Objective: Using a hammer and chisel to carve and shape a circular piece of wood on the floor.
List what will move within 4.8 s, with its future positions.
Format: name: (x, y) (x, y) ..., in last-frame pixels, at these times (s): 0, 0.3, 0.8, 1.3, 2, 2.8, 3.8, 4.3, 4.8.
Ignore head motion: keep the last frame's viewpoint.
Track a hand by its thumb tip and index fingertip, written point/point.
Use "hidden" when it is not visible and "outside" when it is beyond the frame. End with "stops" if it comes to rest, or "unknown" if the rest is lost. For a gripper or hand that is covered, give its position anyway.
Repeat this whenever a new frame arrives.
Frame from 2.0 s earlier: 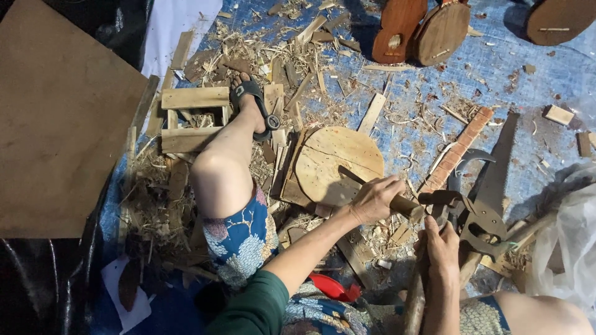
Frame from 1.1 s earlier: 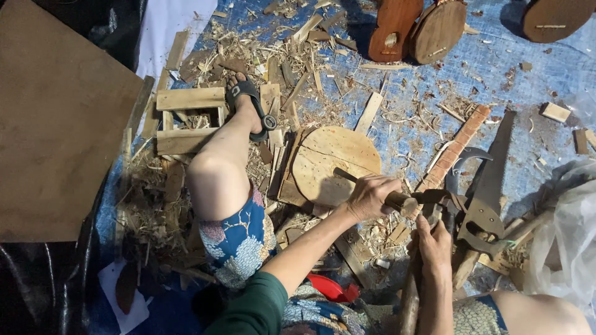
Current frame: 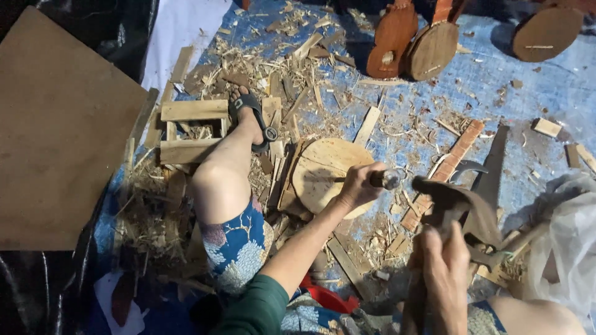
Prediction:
claw hammer with wooden handle: (438, 237) (435, 233) (419, 218) (437, 227) (460, 257) (448, 251) (423, 249) (424, 198) (420, 185)
chisel with wooden handle: (367, 180) (363, 176) (358, 176) (370, 182) (372, 201) (337, 152) (345, 130) (346, 141) (359, 161)
left hand: (393, 176)/(389, 178) (384, 173)/(383, 178) (383, 176)/(377, 175) (391, 185)/(392, 178) (401, 199)/(389, 201) (357, 140)/(348, 131) (357, 116)/(348, 109) (359, 125)/(352, 121) (378, 156)/(374, 149)
right hand: (429, 232)/(427, 238) (424, 231)/(421, 228) (404, 213)/(413, 196) (433, 220)/(429, 226) (462, 245)/(459, 252) (447, 240)/(445, 249) (414, 241)/(410, 244) (409, 172)/(407, 183) (400, 148)/(401, 137)

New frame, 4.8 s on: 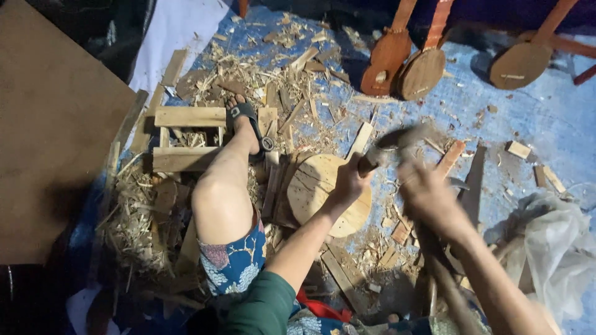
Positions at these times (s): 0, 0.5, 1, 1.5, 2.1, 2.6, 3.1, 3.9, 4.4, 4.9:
claw hammer with wooden handle: (419, 200) (423, 209) (453, 271) (454, 273) (455, 268) (444, 264) (443, 263) (442, 265) (434, 264) (437, 271)
chisel with wooden handle: (355, 174) (352, 177) (365, 231) (349, 185) (269, 200) (312, 193) (314, 186) (361, 190) (378, 221) (373, 226)
left hand: (373, 170)/(370, 163) (367, 169)/(365, 167) (385, 233)/(386, 241) (368, 178)/(365, 180) (280, 192)/(276, 198) (319, 180)/(315, 184) (325, 170)/(317, 169) (377, 184)/(375, 186) (400, 221)/(392, 219) (397, 226)/(388, 224)
right hand: (401, 164)/(400, 153) (410, 185)/(405, 193) (459, 255)/(453, 258) (461, 258)/(454, 261) (461, 255)/(453, 256) (447, 253)/(442, 260) (445, 253)/(440, 258) (444, 254)/(438, 256) (439, 248)/(432, 252) (441, 251)/(435, 256)

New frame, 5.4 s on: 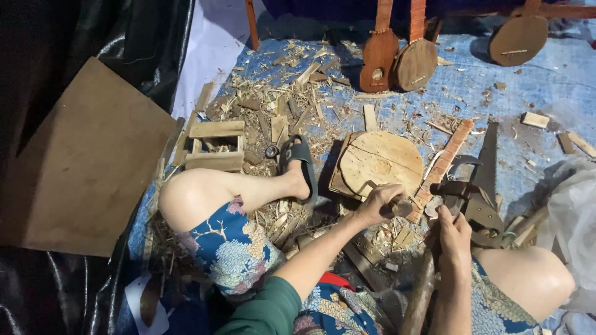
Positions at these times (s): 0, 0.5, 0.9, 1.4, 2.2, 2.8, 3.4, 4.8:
claw hammer with wooden handle: (441, 225) (457, 227) (457, 227) (446, 221) (444, 227) (462, 203) (444, 200) (465, 227)
chisel with wooden handle: (387, 198) (392, 207) (410, 186) (403, 178) (402, 176) (393, 164) (391, 165) (392, 199)
left hand: (406, 205)/(403, 200) (406, 218)/(410, 221) (422, 190)/(429, 199) (431, 188)/(418, 187) (431, 186)/(417, 185) (422, 166)/(418, 165) (417, 164)/(407, 168) (408, 207)/(404, 211)
right hand: (445, 207)/(442, 213) (461, 212)/(458, 220) (463, 214)/(459, 224) (451, 209)/(449, 217) (446, 214)/(444, 222) (458, 193)/(454, 197) (438, 191)/(437, 198) (471, 212)/(464, 221)

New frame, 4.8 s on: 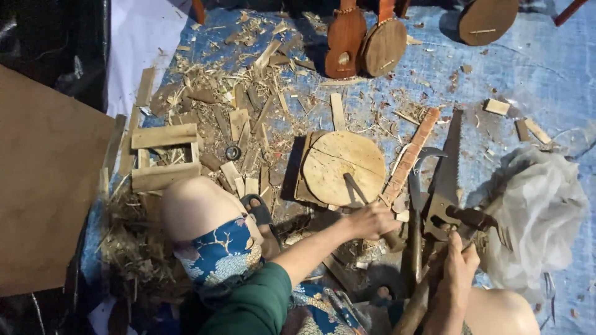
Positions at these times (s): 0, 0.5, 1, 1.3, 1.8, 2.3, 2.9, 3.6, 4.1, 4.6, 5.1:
claw hammer with wooden handle: (449, 248) (440, 242) (426, 236) (418, 237) (419, 235) (409, 228) (412, 229) (432, 238) (434, 242) (424, 237) (421, 235)
chisel with wooden handle: (373, 211) (373, 206) (375, 204) (376, 193) (365, 183) (359, 180) (358, 181) (374, 203) (362, 210) (334, 166) (338, 169)
left hand: (389, 220)/(386, 224) (394, 211)/(391, 213) (402, 212)/(392, 213) (400, 194)/(387, 197) (388, 181)/(380, 186) (380, 186)/(380, 182) (378, 185)/(376, 180) (399, 207)/(391, 209) (380, 214)/(382, 216) (359, 157)/(353, 157) (359, 164)/(352, 161)
right hand: (455, 233)/(448, 241) (441, 229)/(440, 239) (429, 222)/(427, 230) (420, 223)/(419, 233) (413, 230)/(412, 233) (403, 224)/(407, 221) (404, 222)/(407, 219) (436, 220)/(433, 230) (438, 226)/(436, 233) (427, 221)/(426, 229) (423, 219)/(422, 227)

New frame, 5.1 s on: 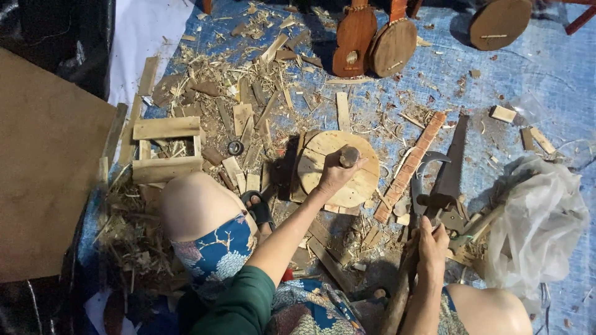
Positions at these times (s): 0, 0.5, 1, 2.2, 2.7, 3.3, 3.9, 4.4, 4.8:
claw hammer with wooden handle: (423, 234) (417, 237) (419, 244) (418, 221) (434, 243) (423, 240) (420, 240) (417, 239) (416, 233)
chisel with wooden handle: (345, 166) (375, 198) (377, 194) (364, 179) (359, 215) (374, 207) (375, 206) (376, 202) (367, 182)
left hand: (366, 162)/(358, 159) (407, 204)/(396, 205) (408, 198)/(394, 199) (394, 172)/(385, 176) (375, 224)/(370, 230) (397, 209)/(395, 215) (400, 210)/(394, 212) (405, 212)/(396, 204) (393, 181)/(385, 182)
right hand: (426, 219)/(424, 226) (418, 223)/(417, 232) (418, 235)/(417, 244) (410, 210)/(409, 213) (436, 228)/(433, 236) (426, 225)/(423, 231) (419, 224)/(417, 231) (417, 222)/(414, 232) (414, 220)/(411, 227)

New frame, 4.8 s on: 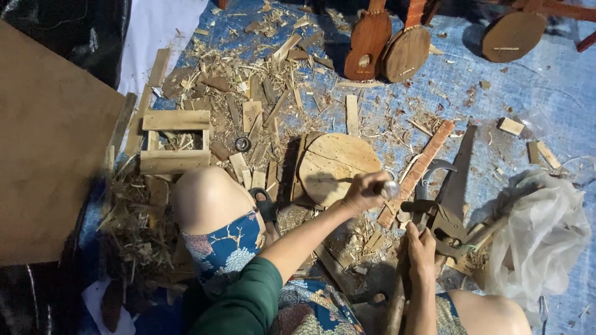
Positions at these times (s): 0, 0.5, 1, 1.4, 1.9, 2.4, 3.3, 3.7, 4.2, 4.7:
claw hammer with wooden handle: (414, 238) (421, 212) (428, 217) (408, 211) (434, 243) (430, 242) (419, 238) (416, 238) (428, 231) (425, 223)
chisel with wooden handle: (369, 185) (363, 172) (363, 171) (358, 174) (379, 206) (372, 209) (371, 210) (369, 205) (358, 177) (351, 178)
left hand: (395, 186)/(387, 186) (385, 169)/(385, 167) (385, 173)/(384, 161) (385, 169)/(384, 163) (404, 214)/(398, 212) (396, 218)/(392, 218) (386, 217)/(389, 216) (386, 212)/(387, 211) (385, 177)/(384, 174) (372, 175)/(374, 165)
right hand: (412, 225)/(409, 231) (411, 197)/(412, 201) (415, 201)/(422, 209) (399, 200)/(402, 207) (441, 228)/(437, 236) (434, 227)/(431, 234) (422, 223)/(420, 231) (419, 223)/(416, 232) (421, 219)/(424, 222) (411, 213)/(422, 218)

